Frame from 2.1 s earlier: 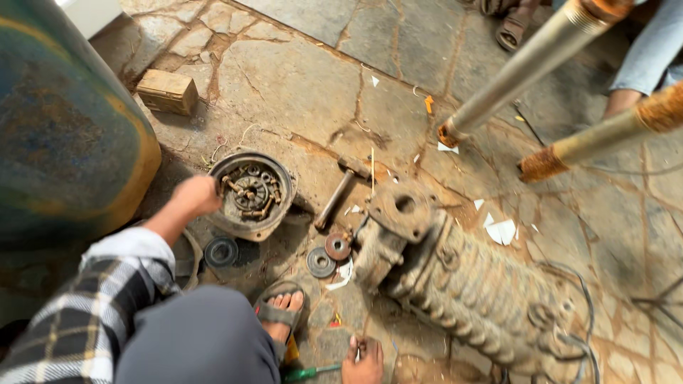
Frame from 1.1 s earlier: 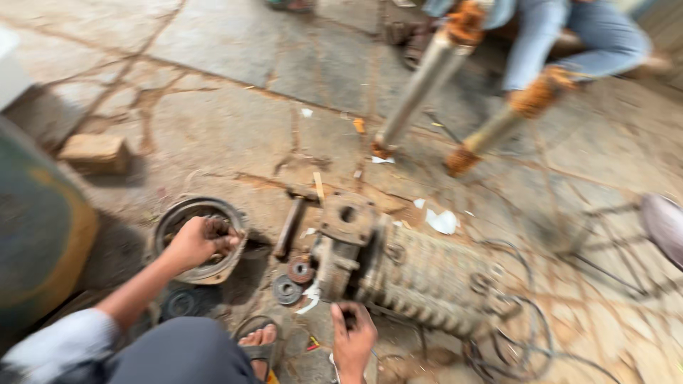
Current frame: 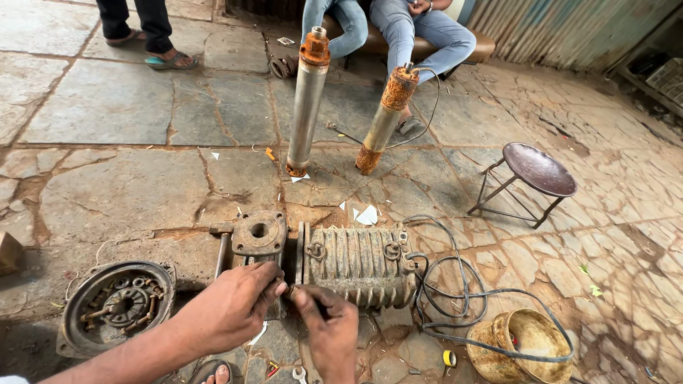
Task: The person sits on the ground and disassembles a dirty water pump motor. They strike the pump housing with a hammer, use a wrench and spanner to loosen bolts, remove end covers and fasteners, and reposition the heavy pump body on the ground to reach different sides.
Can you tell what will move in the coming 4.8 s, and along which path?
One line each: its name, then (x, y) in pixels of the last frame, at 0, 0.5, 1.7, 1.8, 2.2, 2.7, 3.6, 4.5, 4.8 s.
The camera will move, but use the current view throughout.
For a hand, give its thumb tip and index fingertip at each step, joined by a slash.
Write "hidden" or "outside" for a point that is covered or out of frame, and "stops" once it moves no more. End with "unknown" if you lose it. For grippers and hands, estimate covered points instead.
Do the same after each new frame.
rusty bolt: (289, 290) (293, 285) (294, 284) (297, 286) (281, 285) (281, 288) (231, 303) (233, 314) (234, 311)
left hand: (278, 289)/(275, 276) (286, 279)/(276, 279) (286, 273)/(272, 282) (285, 274)/(270, 283) (274, 279)/(258, 290) (274, 275)/(256, 295) (218, 289)/(210, 310) (225, 292)/(203, 317) (231, 292)/(202, 310)
right hand: (291, 299)/(297, 280) (301, 293)/(307, 274) (304, 301)/(309, 287) (301, 300)/(305, 285) (284, 301)/(292, 283) (282, 299)/(284, 287) (252, 306)/(254, 302) (234, 326)/(238, 308) (245, 326)/(245, 314)

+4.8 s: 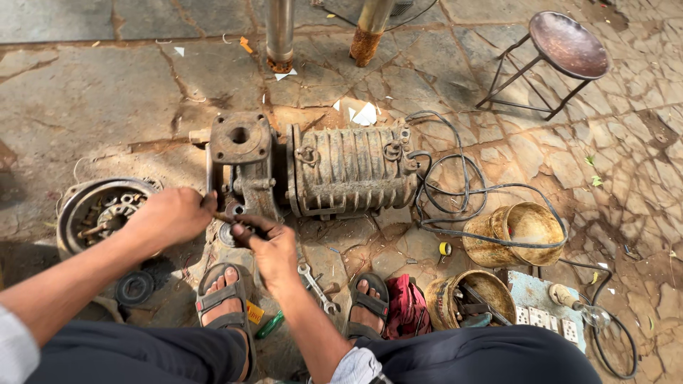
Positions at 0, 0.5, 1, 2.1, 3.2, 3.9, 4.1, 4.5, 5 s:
left hand: (217, 199)/(191, 218) (295, 233)/(282, 243) (314, 229)/(316, 242) (283, 244)/(296, 252) (306, 238)/(311, 246) (296, 220)/(286, 215) (299, 216)/(292, 212) (297, 210)/(292, 207) (301, 229)/(304, 233)
right hand: (238, 231)/(236, 220) (324, 249)/(319, 245) (337, 243)/(331, 241) (323, 214)/(323, 218) (315, 237)/(317, 237) (330, 221)/(328, 215) (331, 219)/(329, 210) (333, 220)/(332, 211) (323, 235)/(325, 231)

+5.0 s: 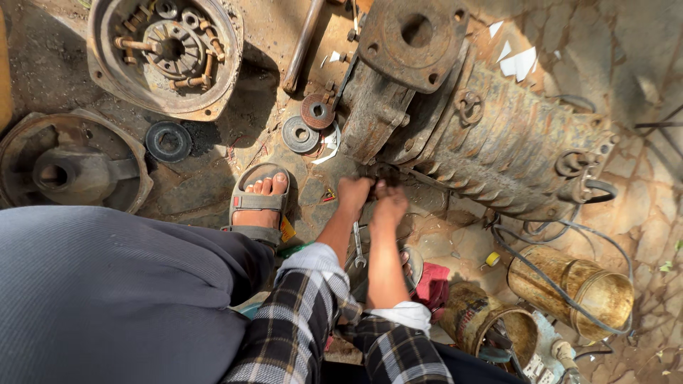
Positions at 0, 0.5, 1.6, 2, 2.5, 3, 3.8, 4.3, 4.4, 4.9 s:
silver open-ended wrench: (357, 241) (357, 241) (357, 241) (357, 241) (357, 241) (357, 241) (357, 241) (357, 241) (360, 234) (390, 236)
left hand: (374, 170)/(374, 174) (375, 155)/(372, 144) (381, 143)/(368, 137) (378, 146)/(363, 135) (375, 138)/(363, 130) (378, 145)/(363, 138) (386, 140)/(359, 123) (340, 183)/(336, 180) (340, 205)/(331, 195) (330, 227)/(326, 213)
right hand: (384, 180)/(387, 176) (400, 174)/(404, 169) (399, 170)/(413, 160) (399, 171)/(410, 163) (397, 170)/(408, 162) (399, 171)/(411, 164) (397, 166)/(419, 160) (372, 222)/(377, 223) (359, 233)/(368, 232) (376, 225)/(377, 225)

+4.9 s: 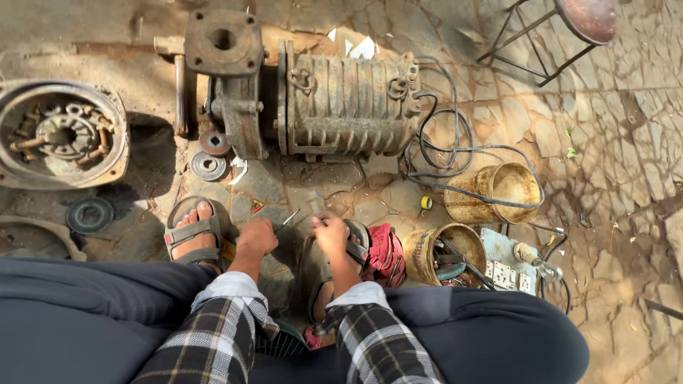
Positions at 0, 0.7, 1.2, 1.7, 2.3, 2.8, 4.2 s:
silver open-ended wrench: (319, 213) (327, 197) (305, 176) (301, 168) (304, 177) (314, 195) (311, 208)
dark metal spanner: hidden hidden (261, 176) (262, 172) (263, 183) (258, 182) (257, 213)
left hand: (276, 237)/(267, 227) (283, 226)/(275, 227) (264, 181)/(258, 184) (271, 195)/(262, 188) (267, 204)/(261, 192) (263, 192)/(255, 188) (272, 225)/(258, 222)
right hand: (313, 217)/(315, 217) (322, 198)/(322, 196) (308, 181)/(309, 179) (298, 176)/(300, 177) (299, 168)/(296, 171) (310, 185)/(308, 187) (322, 201)/(323, 201)

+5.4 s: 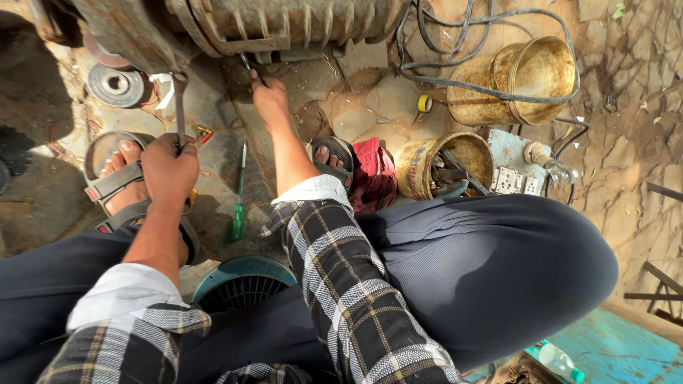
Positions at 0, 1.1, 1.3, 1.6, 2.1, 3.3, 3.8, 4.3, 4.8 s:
silver open-ended wrench: (250, 69) (260, 88) (261, 82) (254, 75) (255, 72) (255, 82) (269, 87) (251, 71) (253, 69)
dark metal spanner: (180, 112) (209, 99) (207, 90) (203, 82) (209, 88) (209, 98) (208, 99) (201, 90) (200, 92)
left hand: (190, 141)/(188, 140) (219, 128)/(214, 126) (218, 120)/(212, 118) (213, 94)/(221, 107) (216, 123)/(204, 99) (215, 122)/(205, 102) (213, 121)/(204, 105) (204, 114)/(196, 100) (205, 111)/(195, 102)
right hand: (247, 56)/(244, 74) (256, 74)/(253, 84) (261, 74)/(257, 82) (254, 70)/(254, 87) (255, 68)/(256, 85) (255, 79)/(254, 87) (266, 78)/(266, 95) (249, 62)/(248, 85) (250, 64)/(255, 91)

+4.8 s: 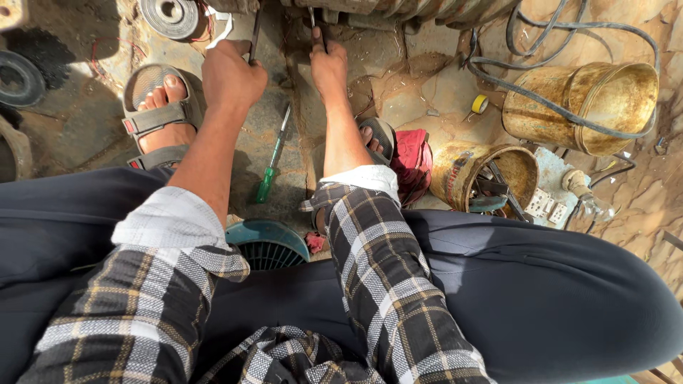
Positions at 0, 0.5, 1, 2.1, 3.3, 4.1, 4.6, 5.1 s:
silver open-ended wrench: (314, 26) (314, 41) (319, 38) (310, 30) (311, 31) (316, 40) (319, 46) (333, 48)
dark metal spanner: (254, 38) (261, 48) (265, 43) (264, 41) (259, 40) (263, 38) (270, 48) (276, 38)
left hand: (255, 61)/(246, 48) (269, 68)/(252, 68) (270, 60)/(258, 61) (269, 66)/(258, 67) (263, 60)/(259, 51) (265, 51)/(262, 53) (277, 65)/(270, 66) (266, 55)/(267, 52)
right hand: (313, 19)/(310, 50) (313, 23)/(307, 33) (323, 29)/(320, 56) (308, 21)/(302, 46) (312, 19)/(308, 45) (318, 29)/(313, 41) (321, 33)/(317, 41) (329, 22)/(327, 29)

